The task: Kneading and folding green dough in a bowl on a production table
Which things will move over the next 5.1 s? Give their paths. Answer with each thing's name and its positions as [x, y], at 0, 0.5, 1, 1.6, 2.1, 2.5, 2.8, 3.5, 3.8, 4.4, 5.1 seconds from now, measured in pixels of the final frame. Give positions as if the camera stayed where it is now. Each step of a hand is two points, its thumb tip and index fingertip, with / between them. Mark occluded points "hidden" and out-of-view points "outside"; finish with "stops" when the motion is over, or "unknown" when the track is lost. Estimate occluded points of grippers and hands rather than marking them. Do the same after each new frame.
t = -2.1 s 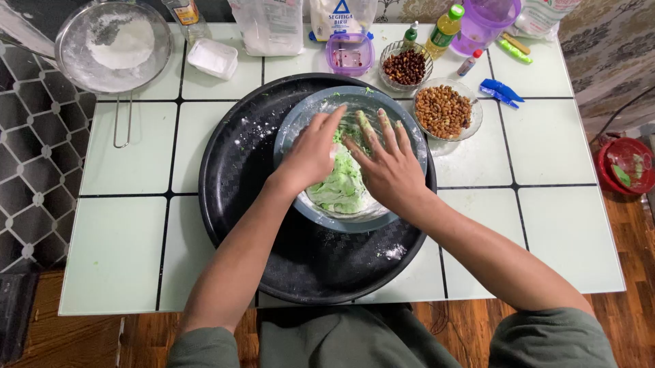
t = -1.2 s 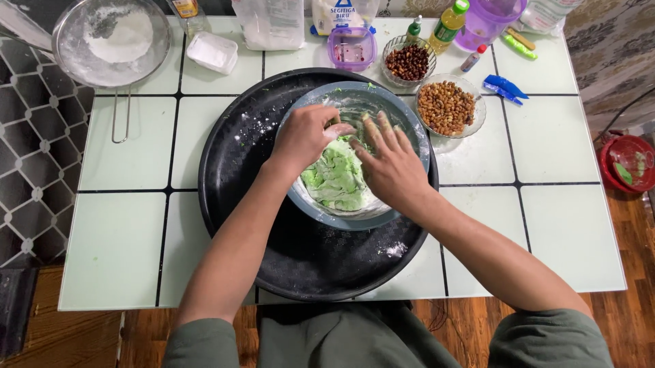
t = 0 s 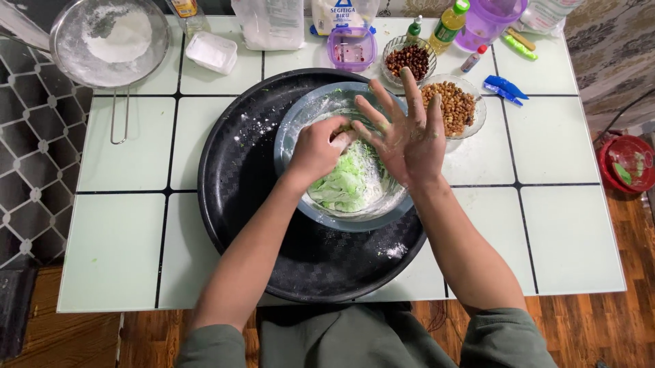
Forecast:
green dough: [340, 181] [340, 181] [340, 181] [340, 181] [340, 181] [340, 181] [340, 181] [340, 181] [340, 181] [325, 173] [326, 153]
left hand: [353, 134]/[355, 131] [361, 118]/[371, 94] [343, 94]/[350, 77] [341, 123]/[357, 115] [358, 144]/[360, 144] [350, 135]/[350, 126] [367, 165]/[359, 155] [339, 145]/[345, 135] [338, 128]/[342, 120] [295, 116]/[294, 98] [294, 117]/[291, 100]
right hand: [443, 98]/[407, 71] [403, 103]/[399, 63] [353, 118]/[359, 61] [353, 114]/[388, 67] [349, 152]/[377, 74] [352, 153]/[368, 82] [334, 169]/[356, 91] [376, 119]/[385, 141] [375, 147]/[360, 124] [299, 175]/[301, 132] [317, 153]/[325, 125]

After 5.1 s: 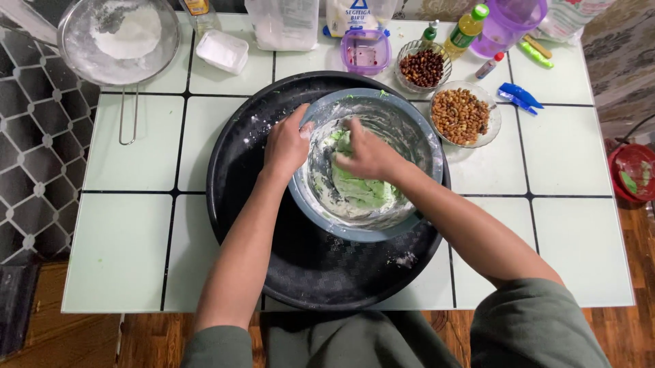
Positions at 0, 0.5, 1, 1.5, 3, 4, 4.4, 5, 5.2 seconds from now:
green dough: [362, 180] [359, 167] [347, 169] [356, 165] [345, 173] [341, 161] [341, 161] [341, 161] [324, 170]
blue-gray mixing bowl: [365, 165] [367, 164] [364, 163] [367, 165] [356, 172] [353, 173] [337, 184] stops
left hand: [309, 123]/[306, 106] [309, 125]/[308, 106] [308, 125]/[307, 106] [308, 128]/[307, 108] [296, 137]/[296, 116] [293, 142]/[293, 120] [275, 160]/[273, 134] [264, 173]/[258, 152] [265, 170]/[259, 151]
right hand: [331, 161]/[340, 132] [355, 166]/[348, 133] [361, 183]/[348, 148] [345, 159]/[329, 129] [354, 222]/[317, 206] [327, 214]/[320, 214] [378, 223]/[357, 221] [347, 170]/[335, 167] [321, 218]/[298, 166]

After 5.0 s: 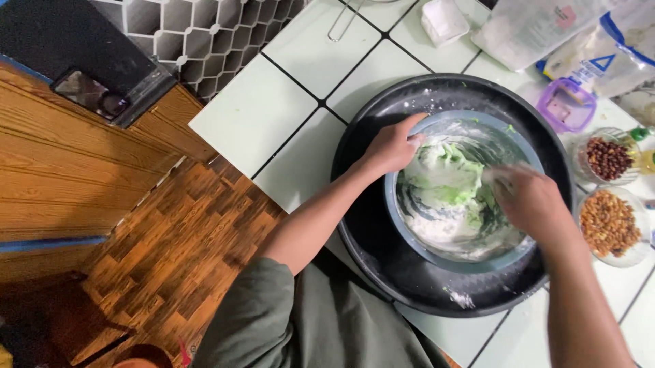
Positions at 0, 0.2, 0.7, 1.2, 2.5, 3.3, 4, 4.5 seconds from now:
green dough: [445, 178] [431, 173] [433, 172] [429, 176] [466, 191] [434, 200] [461, 198] [440, 202]
right hand: [498, 185]/[486, 174] [426, 206]/[445, 152] [463, 214]/[471, 166] [421, 192]/[411, 163] [466, 174]/[484, 150] [421, 201]/[425, 170] [496, 227]/[504, 183] [414, 195]/[421, 161]

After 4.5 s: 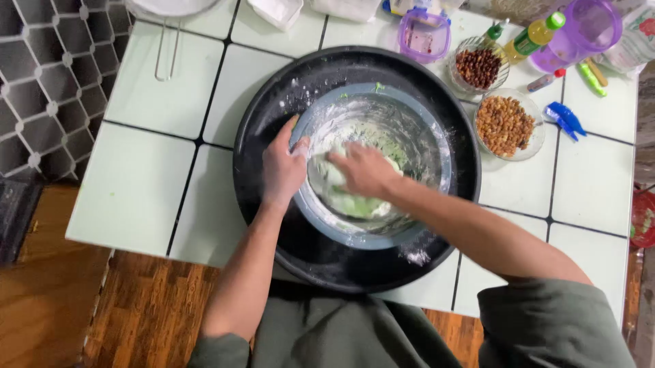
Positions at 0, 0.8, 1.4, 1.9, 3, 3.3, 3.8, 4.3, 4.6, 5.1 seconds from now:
green dough: [358, 184] [355, 189] [357, 156] [352, 185] [369, 169] [358, 183] [363, 155] [356, 182] [354, 176] [387, 162]
right hand: [333, 191]/[323, 156] [349, 220]/[320, 169] [352, 150]/[353, 114] [361, 215]/[341, 157] [404, 188]/[409, 137] [340, 211]/[328, 176] [358, 140]/[365, 117] [360, 223]/[335, 170] [333, 180]/[321, 166] [384, 145]/[406, 112]

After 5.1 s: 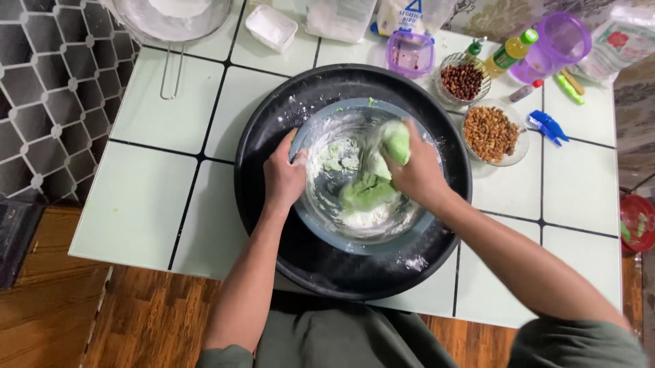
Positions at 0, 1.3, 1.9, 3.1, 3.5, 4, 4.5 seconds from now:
green dough: [379, 169] [378, 177] [381, 171] [375, 183] [354, 186] [361, 166] [358, 185]
right hand: [375, 152]/[394, 121] [398, 184]/[395, 169] [340, 211]/[342, 209] [404, 190]/[407, 155] [336, 203]/[319, 175] [363, 168]/[359, 129] [350, 215]/[333, 184]

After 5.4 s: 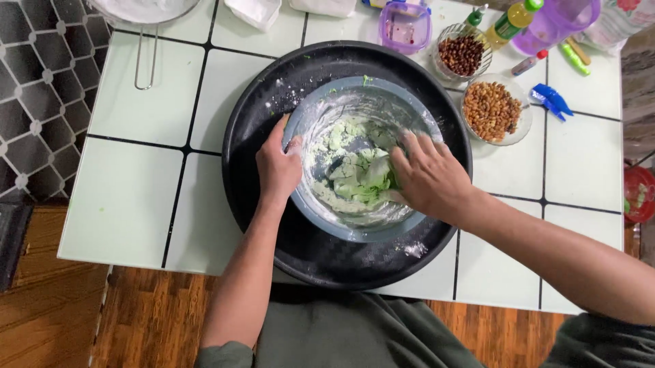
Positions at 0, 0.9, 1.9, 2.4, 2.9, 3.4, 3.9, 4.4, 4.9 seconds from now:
green dough: [366, 176] [361, 149] [340, 146] [358, 180] [349, 168] [357, 166] [347, 173] [360, 154] [363, 182]
right hand: [392, 198]/[396, 153] [367, 146]/[358, 91] [339, 142]/[335, 110] [352, 211]/[341, 158] [319, 158]/[319, 138] [401, 195]/[402, 163] [322, 170]/[324, 144] [363, 180]/[368, 162] [347, 140]/[334, 135]

